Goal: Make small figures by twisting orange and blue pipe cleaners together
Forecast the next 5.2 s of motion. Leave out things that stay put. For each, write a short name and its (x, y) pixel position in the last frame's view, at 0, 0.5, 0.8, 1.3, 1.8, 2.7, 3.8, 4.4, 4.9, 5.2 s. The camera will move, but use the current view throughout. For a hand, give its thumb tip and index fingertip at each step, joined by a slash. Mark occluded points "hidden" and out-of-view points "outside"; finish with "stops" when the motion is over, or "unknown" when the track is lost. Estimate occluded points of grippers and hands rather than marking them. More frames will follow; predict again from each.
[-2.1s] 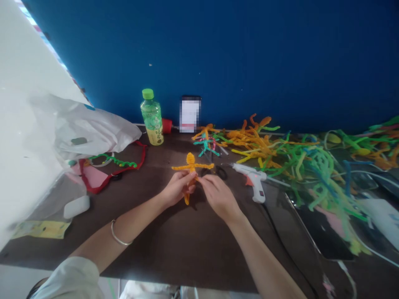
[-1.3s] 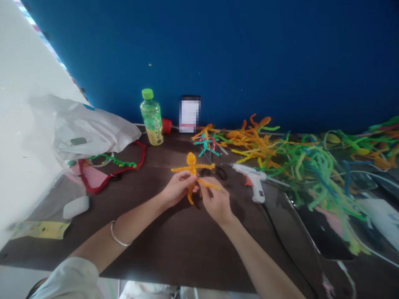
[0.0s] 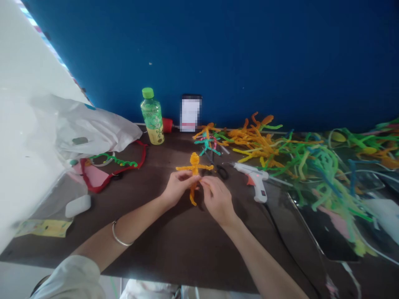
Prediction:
orange pipe cleaner figure: (196, 174) (196, 174) (194, 174) (195, 174) (193, 173) (194, 173) (193, 172) (188, 177) stops
left hand: (198, 177)/(198, 178) (197, 176)/(200, 177) (195, 175)/(198, 176) (197, 179)/(199, 176) (196, 176)/(194, 175) (196, 176)/(197, 172) (195, 174)/(197, 172) (199, 178)/(191, 180) (194, 175)/(188, 178) (197, 177)/(190, 181)

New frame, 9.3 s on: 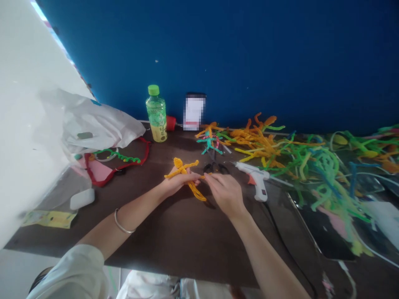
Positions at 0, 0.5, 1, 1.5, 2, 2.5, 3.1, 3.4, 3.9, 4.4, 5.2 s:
left hand: (199, 175)/(189, 178) (200, 177)/(191, 179) (200, 178)/(189, 178) (201, 179)/(190, 179) (202, 183)/(189, 180) (198, 181)/(185, 176) (197, 179)/(185, 175) (199, 180)/(185, 177) (196, 177)/(183, 175) (197, 178)/(184, 175) (195, 175)/(182, 174)
right hand: (210, 180)/(204, 175) (209, 181)/(202, 174) (209, 180)/(202, 178) (206, 180)/(202, 182) (202, 183)/(203, 181) (204, 184)/(204, 180) (204, 187)/(201, 181) (207, 178)/(206, 184) (206, 184)/(203, 180) (206, 181)/(203, 182) (206, 184)/(204, 178)

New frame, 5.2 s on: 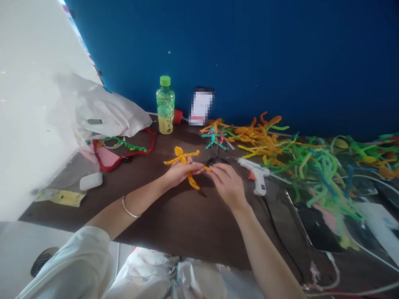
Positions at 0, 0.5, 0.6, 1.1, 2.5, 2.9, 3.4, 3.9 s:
orange pipe cleaner figure: (185, 164) (186, 164) (187, 165) (188, 165) (187, 165) (199, 160) (201, 167) (201, 168)
left hand: (200, 165)/(188, 164) (202, 166)/(190, 165) (203, 167)/(190, 166) (204, 168)/(190, 168) (204, 171)/(190, 168) (193, 154)/(199, 153) (199, 165)/(197, 160) (201, 169)/(200, 164)
right hand: (211, 174)/(209, 168) (212, 169)/(210, 173) (210, 169)/(209, 174) (212, 169)/(214, 176) (210, 171)/(215, 178) (224, 166)/(221, 170) (232, 161)/(230, 159) (216, 171)/(211, 171)

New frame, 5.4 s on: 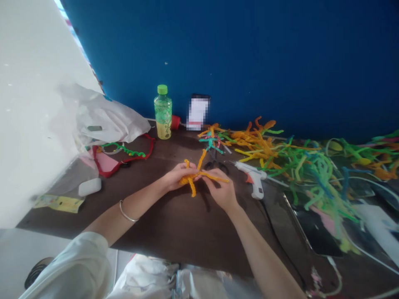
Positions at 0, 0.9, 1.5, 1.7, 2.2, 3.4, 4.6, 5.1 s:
left hand: (199, 171)/(195, 169) (199, 170)/(189, 168) (200, 170)/(190, 168) (200, 172)/(190, 169) (202, 177)/(192, 173) (201, 177)/(189, 172) stops
right hand: (205, 177)/(201, 173) (204, 179)/(203, 180) (204, 180)/(201, 176) (206, 177)/(204, 176) (206, 176)/(206, 182) (206, 178)/(203, 179) (208, 184)/(199, 178) (209, 175)/(206, 174)

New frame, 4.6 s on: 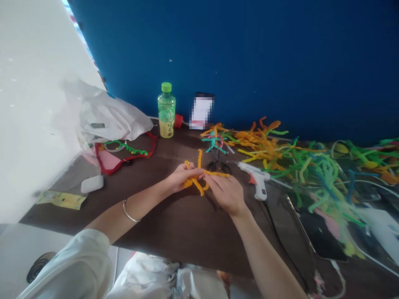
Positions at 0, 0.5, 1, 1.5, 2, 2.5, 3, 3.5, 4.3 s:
left hand: (203, 170)/(189, 170) (205, 175)/(190, 172) (206, 177)/(191, 173) (204, 174)/(189, 169) (204, 178)/(190, 172) stops
right hand: (211, 184)/(202, 177) (212, 175)/(209, 174) (210, 172)/(213, 174) (214, 178)/(207, 173) (209, 178)/(207, 181) (209, 175)/(207, 182) (213, 178)/(208, 173) (208, 179)/(205, 176) (214, 172)/(210, 179)

